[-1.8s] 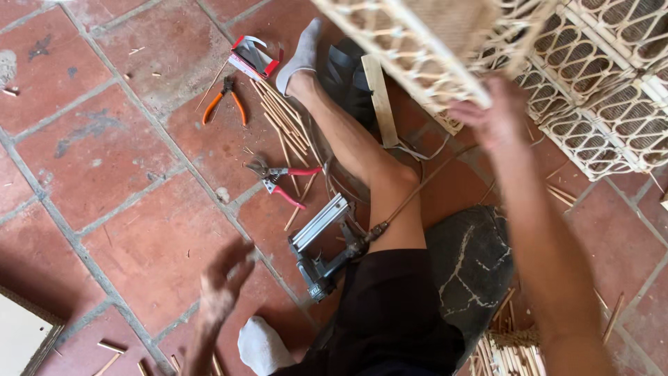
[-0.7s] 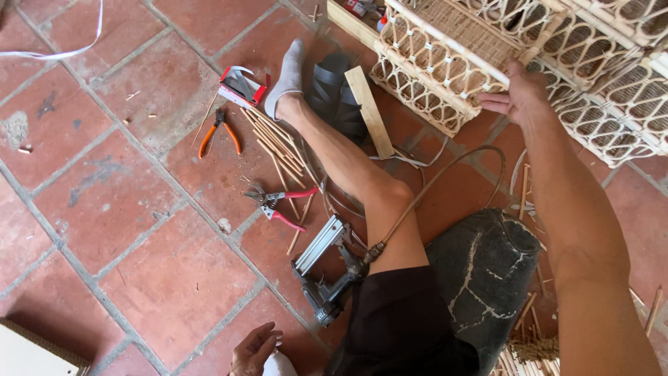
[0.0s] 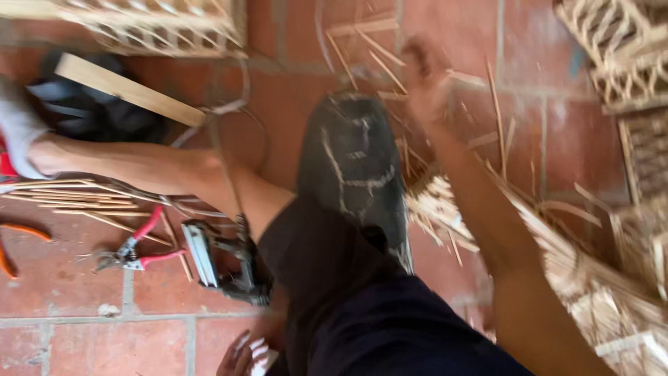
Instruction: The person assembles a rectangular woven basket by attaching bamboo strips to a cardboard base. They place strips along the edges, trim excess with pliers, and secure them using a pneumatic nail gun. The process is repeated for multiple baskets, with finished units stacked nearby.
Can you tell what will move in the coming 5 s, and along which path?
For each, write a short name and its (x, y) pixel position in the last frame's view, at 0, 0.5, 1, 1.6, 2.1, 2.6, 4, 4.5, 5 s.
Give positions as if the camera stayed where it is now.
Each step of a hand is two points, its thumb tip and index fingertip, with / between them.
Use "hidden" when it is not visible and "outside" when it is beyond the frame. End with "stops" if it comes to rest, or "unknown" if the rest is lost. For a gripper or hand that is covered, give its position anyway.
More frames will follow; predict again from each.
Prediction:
rectangular rattan basket frame: hidden outside outside outside (328, 45) outside outside stops
left hand: (256, 322)/(250, 308) (143, 147)/(117, 137) (128, 214)/(99, 214) (117, 122)/(83, 116) (154, 261)/(148, 245) outside outside outside outside
right hand: (407, 57)/(413, 38) outside (635, 217)/outside (618, 211)/(647, 218) (444, 96)/outside (86, 369)/outside (123, 326)/(86, 321) outside outside

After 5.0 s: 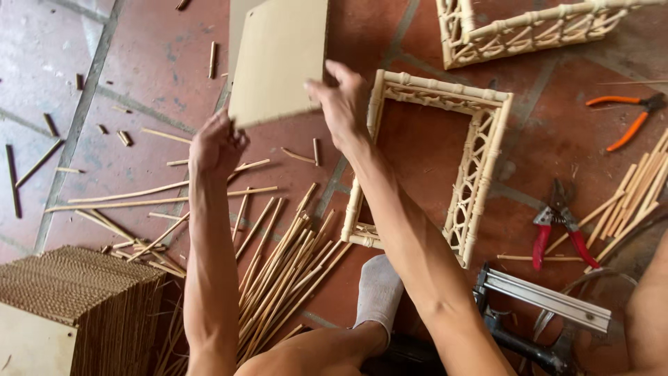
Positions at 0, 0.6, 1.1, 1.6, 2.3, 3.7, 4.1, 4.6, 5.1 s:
rectangular rattan basket frame: (430, 167) (429, 171) (432, 165) (436, 216) (445, 216) (450, 185) (454, 191) stops
cardboard base sheet: (280, 57) (424, 168) (432, 165) (433, 214) (446, 215) (452, 186) (456, 193) stops
left hand: (230, 110)/(236, 99) (352, 217)/(350, 190) (356, 213)/(350, 186) (376, 252)/(369, 210) (384, 245)/(374, 212) (448, 217)/(436, 178) (446, 222)/(435, 186) (448, 215)/(436, 177) (450, 214)/(438, 181)
right hand: (302, 76)/(323, 48) (448, 234)/(469, 214) (470, 226)/(490, 209) (472, 266)/(483, 232) (468, 271)/(480, 244) (468, 101)/(466, 132) (402, 111)/(405, 136) (421, 78)/(425, 96) (439, 99)/(439, 90)

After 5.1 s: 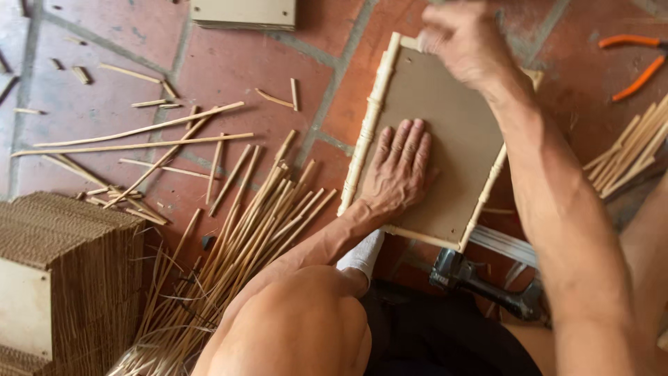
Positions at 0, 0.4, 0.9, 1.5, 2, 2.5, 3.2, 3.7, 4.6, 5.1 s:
rectangular rattan basket frame: (438, 144) (436, 148) (430, 160) (429, 155) (418, 153) (427, 147) (444, 144) (435, 146) (428, 143) (435, 141)
cardboard base sheet: (440, 146) (436, 148) (431, 163) (430, 155) (421, 158) (429, 149) (446, 147) (437, 152) (429, 148) (435, 146)
thin bamboo strip: hidden hidden hidden hidden hidden (626, 152) (478, 62) (462, 66) (458, 63) (463, 60)
left hand: (434, 168)/(424, 132) (404, 164)/(417, 136) (429, 147)/(439, 125) (423, 141)/(433, 114) (430, 122)/(440, 91) (446, 116)/(454, 89) (465, 102)/(474, 58) (476, 106)/(476, 58) (484, 105)/(492, 65) (490, 100)/(499, 61)
right hand: (430, 34)/(431, 23) (414, 204)/(405, 219) (427, 196)/(422, 218) (431, 173)/(417, 178) (548, 181)/(544, 175) outside (514, 75)/(519, 73) (560, 80)/(564, 73) (522, 72)/(530, 57) (472, 292)/(475, 257)

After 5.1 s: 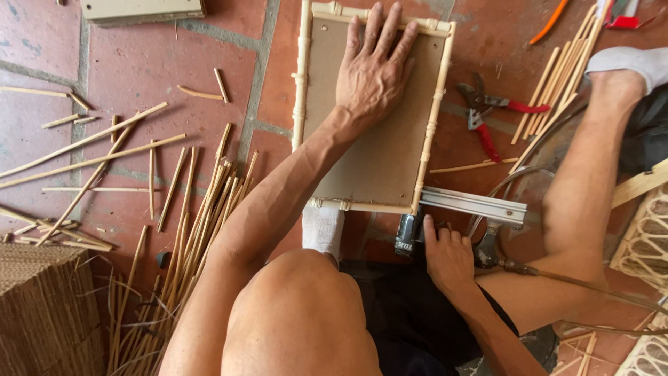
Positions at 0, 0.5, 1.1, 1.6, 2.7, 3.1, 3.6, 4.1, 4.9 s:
pneumatic nail gun: (454, 230) (505, 139) (475, 96) (627, 65) (451, 87) (416, 81) (393, 79) (370, 73) (441, 162)
left hand: (413, 60)/(413, 20) (412, 58)/(413, 18) (412, 61)/(412, 20) (410, 62)/(412, 21) (382, 53)/(390, 9) (349, 49)/(341, 8) (327, 51)/outside (339, 55)/(316, 1) (312, 56)/(314, 2)
right hand: (435, 251)/(432, 217) (487, 160)/(504, 138) (447, 116)/(473, 100) (540, 40)/outside (428, 114)/(453, 92) (411, 104)/(420, 85) (387, 97)/(401, 87) (380, 96)/(382, 80) (428, 180)/(446, 141)

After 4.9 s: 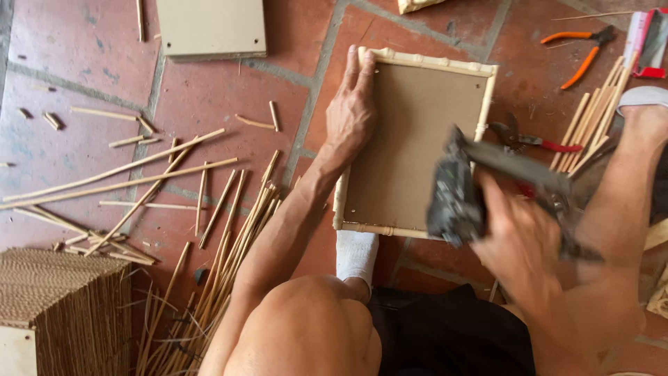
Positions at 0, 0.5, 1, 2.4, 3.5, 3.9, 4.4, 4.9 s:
rectangular rattan basket frame: (412, 144) (388, 148) (401, 128) (415, 149) (403, 153) (408, 149) (417, 142) (416, 146)
cardboard base sheet: (413, 146) (388, 148) (401, 128) (417, 152) (405, 156) (409, 151) (418, 144) (417, 149)
pneumatic nail gun: (491, 198) (487, 277) (482, 252) (488, 257) stops
thin bamboo strip: (430, 66) (401, 68) (329, 178) (406, 227) stops
thin bamboo strip: hidden hidden hidden hidden hidden (573, 137) (429, 64) (425, 68)
left hand: (357, 94)/(365, 49) (383, 76)/(366, 60) (334, 198)/(340, 197) (425, 156)/(429, 129) (397, 104)/(404, 101) (411, 108)/(418, 79) (424, 106)/(423, 88) (420, 104)/(420, 63)
right hand: (469, 214)/(488, 177) (457, 279)/(467, 253) (453, 265)/(461, 241) (354, 78)/(376, 94) (570, 138)/(576, 139) (560, 131)/(577, 125) (433, 60)/(433, 63) (502, 50)/(502, 41)

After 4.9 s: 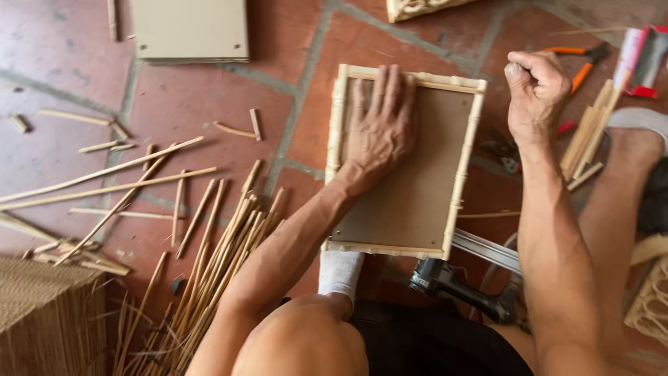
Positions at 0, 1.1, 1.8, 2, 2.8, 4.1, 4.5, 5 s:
pneumatic nail gun: (467, 276) (467, 276) (467, 276) (467, 276) (509, 150) (474, 144) (456, 137) (433, 139)
left hand: (407, 119)/(407, 77) (413, 118)/(418, 83) (436, 117)/(447, 84) (432, 117)/(447, 85) (438, 116)/(450, 77) (387, 102)/(405, 49) (387, 98)/(385, 44) (364, 57)/(361, 56)
right hand: (491, 69)/(491, 60) (457, 84)/(462, 81) (501, 135)/(501, 129) (455, 285)/(464, 255) (487, 169)/(504, 145) (451, 163)/(469, 138) (447, 160)/(456, 140) (429, 162)/(434, 138)

